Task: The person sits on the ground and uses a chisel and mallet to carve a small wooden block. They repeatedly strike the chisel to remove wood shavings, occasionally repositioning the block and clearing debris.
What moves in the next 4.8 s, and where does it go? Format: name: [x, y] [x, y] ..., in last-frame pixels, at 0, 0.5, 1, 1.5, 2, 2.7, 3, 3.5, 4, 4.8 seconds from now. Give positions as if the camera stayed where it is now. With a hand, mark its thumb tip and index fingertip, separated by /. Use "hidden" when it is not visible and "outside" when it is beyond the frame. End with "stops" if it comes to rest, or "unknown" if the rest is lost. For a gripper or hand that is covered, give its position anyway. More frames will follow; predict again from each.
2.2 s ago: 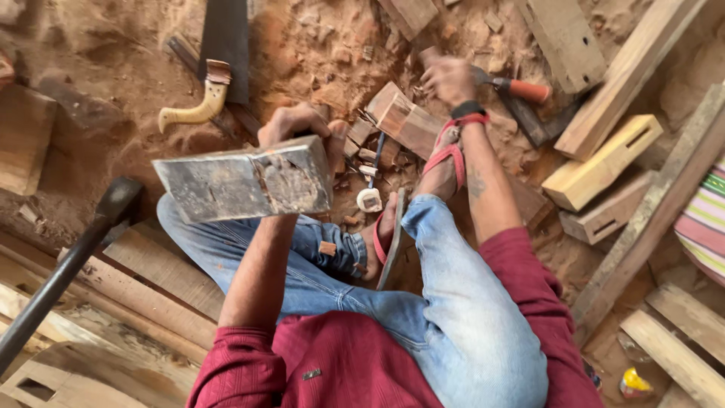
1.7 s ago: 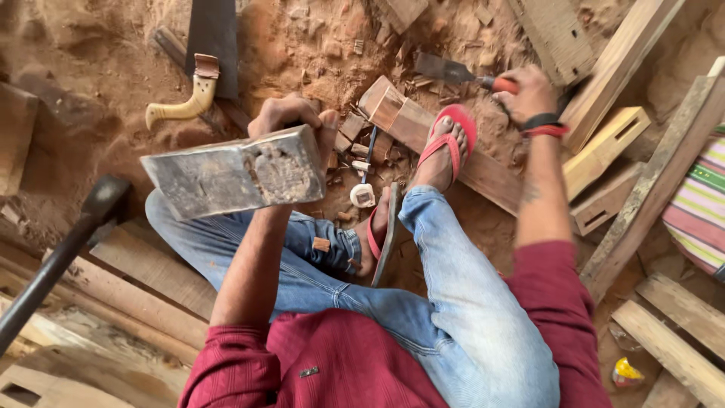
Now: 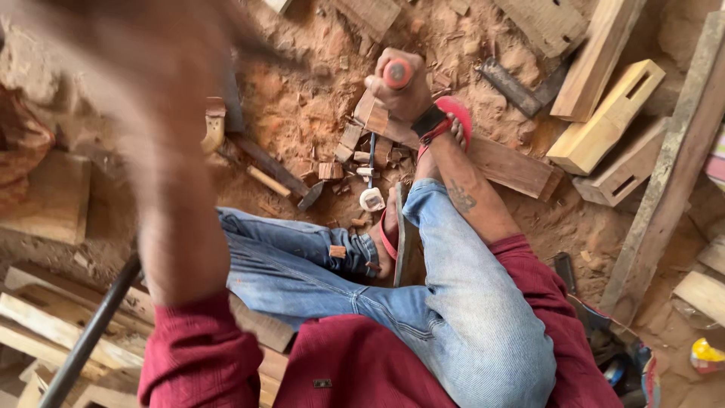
steel adze with dark handle: [232, 36] [244, 71] [271, 104] [67, 227] [295, 110] [318, 178] [323, 177] [327, 169] [327, 155] [330, 150]
chisel with orange handle: [395, 82] [419, 53] [377, 100] [383, 93] [386, 88] [484, 82] [485, 107] [490, 102] stops
left hand: outside [306, 142]/[276, 128] [302, 125]/[272, 93] [196, 203]/[176, 208] [312, 170]/[305, 156] [321, 215]/[311, 214] [325, 214]/[310, 206] [401, 142]/[391, 93] [344, 172]/[333, 148] [327, 195]/[317, 177]
right hand: [370, 79]/[383, 81] [396, 49]/[405, 49] [357, 99]/[371, 96] [363, 98]/[375, 99] [360, 83]/[376, 82] [450, 66]/[457, 63] [461, 82]/[473, 70] [470, 169]/[466, 123] [476, 163]/[469, 145] [470, 150]/[479, 129]

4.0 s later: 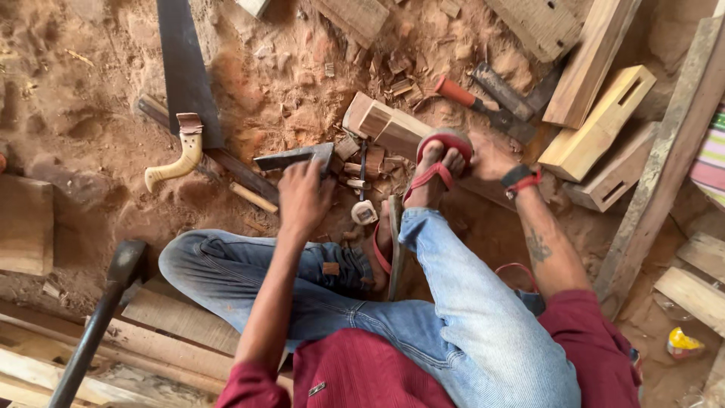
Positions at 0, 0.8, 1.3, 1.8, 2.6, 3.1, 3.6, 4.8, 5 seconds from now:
steel adze with dark handle: [314, 164] [317, 162] [366, 109] [370, 113] [407, 72] [381, 77] [355, 134] [370, 95] [376, 83]
reddish-brown wooden block with notched end: [436, 147] [449, 139] [447, 143] [450, 144] [459, 145] [455, 147] [456, 137] [458, 145] [459, 148]
left hand: [332, 181]/[320, 157] [316, 210]/[305, 190] [356, 161]/[354, 147] [366, 153]/[361, 148] [369, 159]/[365, 117] [360, 147]/[361, 130] [349, 175]/[345, 168] [357, 154]/[356, 142] [354, 160]/[355, 143]
right hand: [465, 164]/[458, 146] [459, 152]/[468, 130] [463, 157]/[463, 133] [465, 159]/[461, 131] [468, 160]/[464, 133] [465, 156]/[468, 134] [466, 169]/[466, 121] [465, 158]/[464, 133] [464, 163]/[468, 139]

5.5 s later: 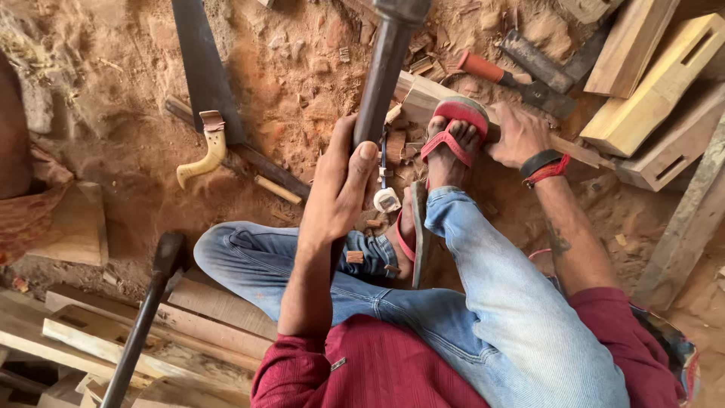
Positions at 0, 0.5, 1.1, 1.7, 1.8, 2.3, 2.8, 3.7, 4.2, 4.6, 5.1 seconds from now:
steel adze with dark handle: [384, 70] [384, 66] [403, 54] [413, 60] [399, 92] [397, 71] [394, 51] [385, 109] [379, 115] [362, 106] [387, 94]
left hand: [363, 153]/[367, 134] [364, 143]/[368, 134] [375, 138]/[374, 115] [384, 138]/[385, 122] [389, 132]/[387, 128] [378, 133]/[383, 130] [370, 124]/[375, 109] [369, 149]/[364, 152] [367, 155]/[365, 152] [358, 153]/[361, 155] [375, 151]/[374, 141]
right hand: [496, 144]/[496, 112] [496, 141]/[496, 108] [490, 144]/[495, 111] [491, 141]/[493, 109] [493, 144]/[494, 110] [492, 144]/[494, 111] [490, 144]/[495, 112] [491, 140]/[497, 106] [457, 83]/[469, 96] [430, 119]/[441, 93] [426, 124]/[450, 86]

